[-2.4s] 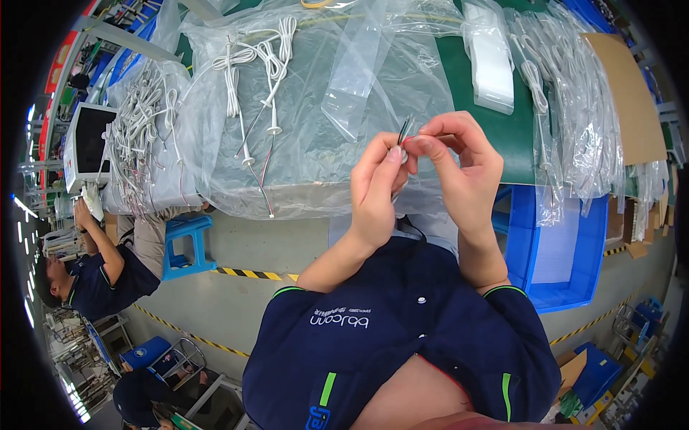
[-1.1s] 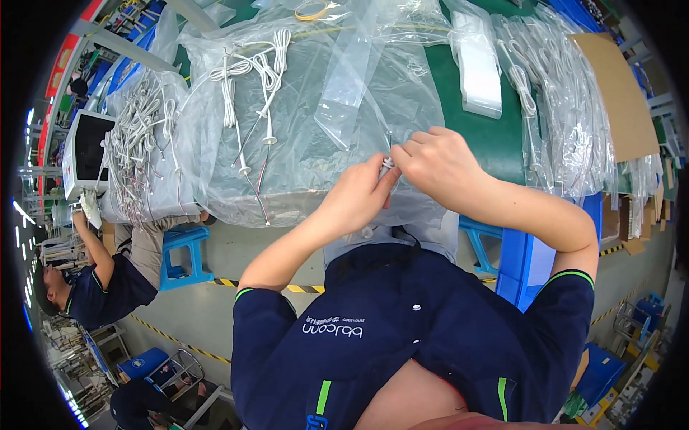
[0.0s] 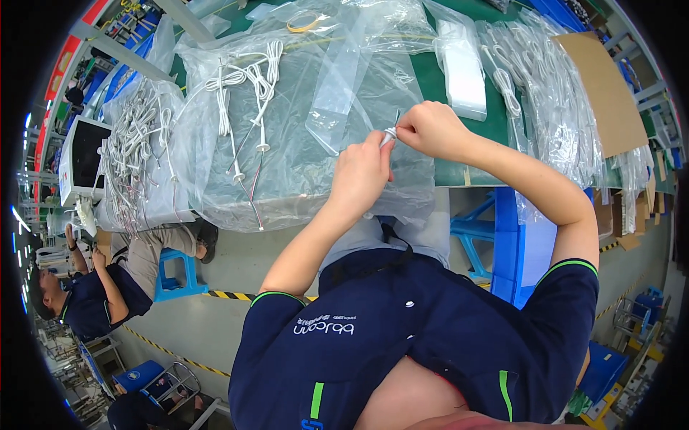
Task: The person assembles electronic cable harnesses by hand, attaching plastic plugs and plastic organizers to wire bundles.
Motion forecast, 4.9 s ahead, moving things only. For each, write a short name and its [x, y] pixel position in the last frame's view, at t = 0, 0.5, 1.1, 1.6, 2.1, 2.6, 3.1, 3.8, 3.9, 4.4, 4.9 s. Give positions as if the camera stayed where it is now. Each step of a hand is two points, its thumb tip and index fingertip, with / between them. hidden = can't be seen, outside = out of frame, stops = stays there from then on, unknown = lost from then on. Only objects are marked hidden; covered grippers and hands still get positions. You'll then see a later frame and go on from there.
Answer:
white coiled cable harness with colored wires: [385, 139] [402, 150] [342, 130] [343, 165] [345, 152] [385, 157] [349, 107] [342, 116] [345, 118] [332, 123] [317, 133]
left hand: [391, 145]/[387, 148] [401, 161]/[398, 155] [343, 145]/[328, 148] [343, 181]/[331, 177] [354, 157]/[355, 166] [384, 211]/[390, 171] [293, 156]/[315, 164] [260, 195]/[274, 176] [265, 216]/[265, 189] [247, 207]/[237, 196] [246, 205]/[237, 196]
right hand: [405, 133]/[410, 137] [414, 125]/[440, 138] [349, 118]/[362, 131] [362, 154]/[394, 176] [371, 132]/[386, 136] [487, 19]/[486, 62] [428, 34]/[430, 48] [319, 186]/[305, 170] [314, 184]/[305, 168] [312, 174]/[305, 159] [281, 198]/[277, 191]

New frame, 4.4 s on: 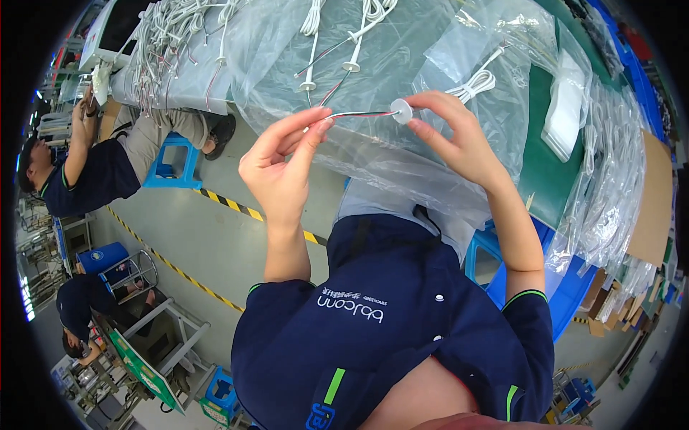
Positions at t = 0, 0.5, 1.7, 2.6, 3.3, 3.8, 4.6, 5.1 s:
white coiled cable harness with colored wires: [469, 89] [459, 92] [472, 93] [473, 94] [457, 125] [466, 167] [473, 153] [470, 153]
left hand: [323, 126]/[316, 108] [327, 125]/[320, 109] [359, 113]/[346, 117] [364, 100]/[354, 100] [335, 80]/[386, 75] [405, 148]/[353, 55] [423, 144]/[393, 107] [424, 148]/[400, 105]
right hand: [412, 125]/[410, 105] [373, 135]/[371, 125] [382, 127]/[377, 118] [404, 132]/[406, 126] [437, 129]/[435, 81] [425, 162]/[429, 97] [439, 179]/[437, 125] [441, 176]/[434, 127]

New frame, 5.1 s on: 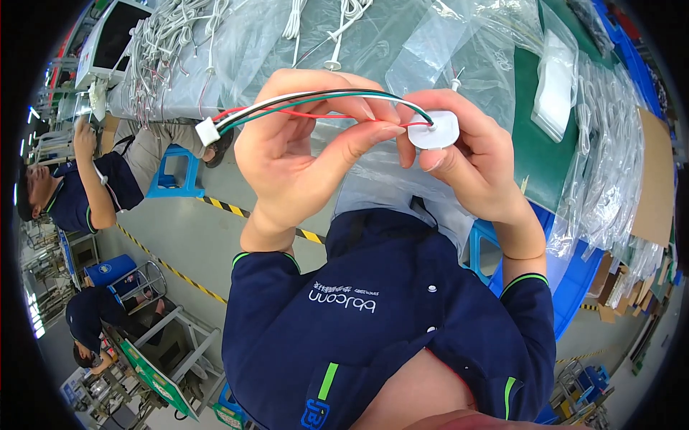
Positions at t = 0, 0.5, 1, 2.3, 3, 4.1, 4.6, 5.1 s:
white coiled cable harness with colored wires: [434, 130] [427, 141] [424, 144] [462, 136] [460, 130] [459, 142] [461, 137] [461, 136]
left hand: [386, 130]/[352, 91] [389, 142]/[352, 101] [398, 148]/[377, 124] [391, 159]/[367, 148] [373, 148]/[369, 139] [385, 170]/[376, 164] [381, 165]/[373, 155] [389, 166]/[372, 148]
right hand: [409, 157]/[398, 110] [400, 170]/[393, 124] [404, 173]/[397, 131] [381, 184]/[396, 147] [380, 177]/[388, 142] [380, 199]/[385, 163] [384, 193]/[383, 142] [384, 191]/[383, 142]

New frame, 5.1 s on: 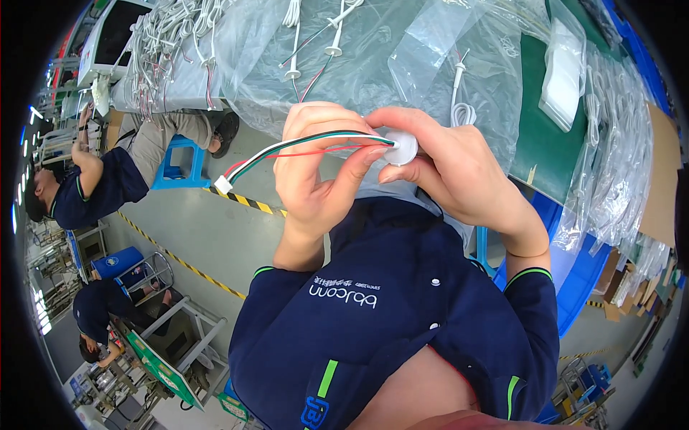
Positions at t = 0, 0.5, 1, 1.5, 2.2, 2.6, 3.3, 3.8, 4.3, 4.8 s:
white coiled cable harness with colored wires: [463, 118] [438, 152] [462, 116] [466, 111] [458, 111] [456, 113] [447, 119] [455, 118] [464, 120] [468, 123]
left hand: [387, 150]/[369, 131] [387, 146]/[368, 133] [387, 150]/[376, 143] [383, 151]/[364, 142] [372, 150]/[368, 140] [381, 161]/[375, 150] [395, 179]/[391, 167] [401, 170]/[397, 156] stops
right hand: [382, 176]/[380, 125] [387, 168]/[388, 117] [389, 173]/[391, 135] [389, 171]/[388, 133] [389, 174]/[384, 133] [397, 179]/[389, 138] [407, 186]/[397, 144] [412, 178]/[406, 137] [415, 178]/[414, 139] [410, 175]/[410, 142]

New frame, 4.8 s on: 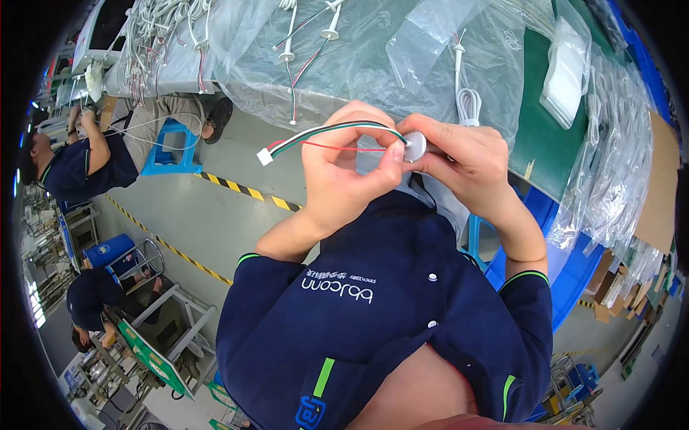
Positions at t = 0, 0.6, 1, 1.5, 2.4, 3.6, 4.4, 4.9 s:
white coiled cable harness with colored wires: [468, 112] [468, 115] [465, 114] [457, 107] [448, 120] [431, 127] [444, 112] [459, 105]
left hand: [398, 154]/[397, 142] [397, 149]/[393, 140] [397, 143]/[391, 135] [410, 149]/[410, 141] [406, 165]/[409, 157] [414, 169]/[399, 160] [399, 148]/[386, 148] [378, 138]/[372, 139]
right hand: [405, 163]/[406, 128] [405, 162]/[408, 128] [404, 160]/[405, 127] [412, 171]/[413, 126] [419, 186]/[403, 145] [416, 198]/[393, 152] [402, 175]/[386, 139] [391, 169]/[380, 137]

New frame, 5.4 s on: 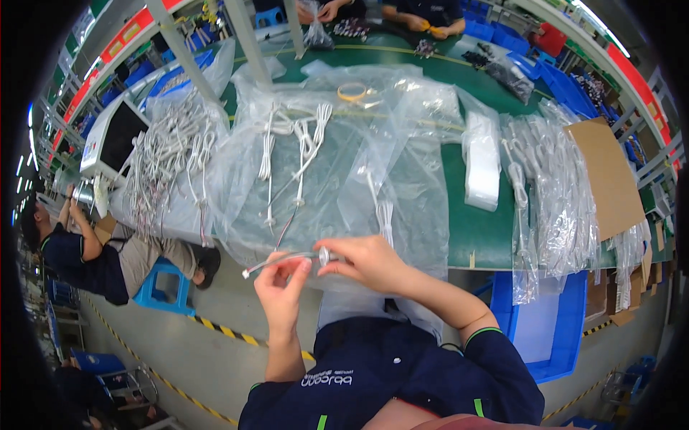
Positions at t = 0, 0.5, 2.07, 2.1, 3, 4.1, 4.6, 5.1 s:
white coiled cable harness with colored wires: [384, 223] [377, 206] [375, 208] [376, 208] [372, 218] [374, 219] [366, 225] [376, 221]
left hand: [307, 263]/[302, 259] [278, 254]/[251, 253] [325, 292]/[329, 296] [325, 291]/[329, 296] [320, 289]/[325, 290] [330, 292]/[335, 289] [327, 287]/[334, 288] [332, 292]/[337, 294]
right hand: [327, 271]/[322, 245] [325, 251]/[314, 235] [341, 276]/[334, 266] [341, 277]/[334, 266] [340, 284]/[336, 272] [343, 283]/[339, 272] [360, 228]/[356, 208] [388, 162]/[392, 159]

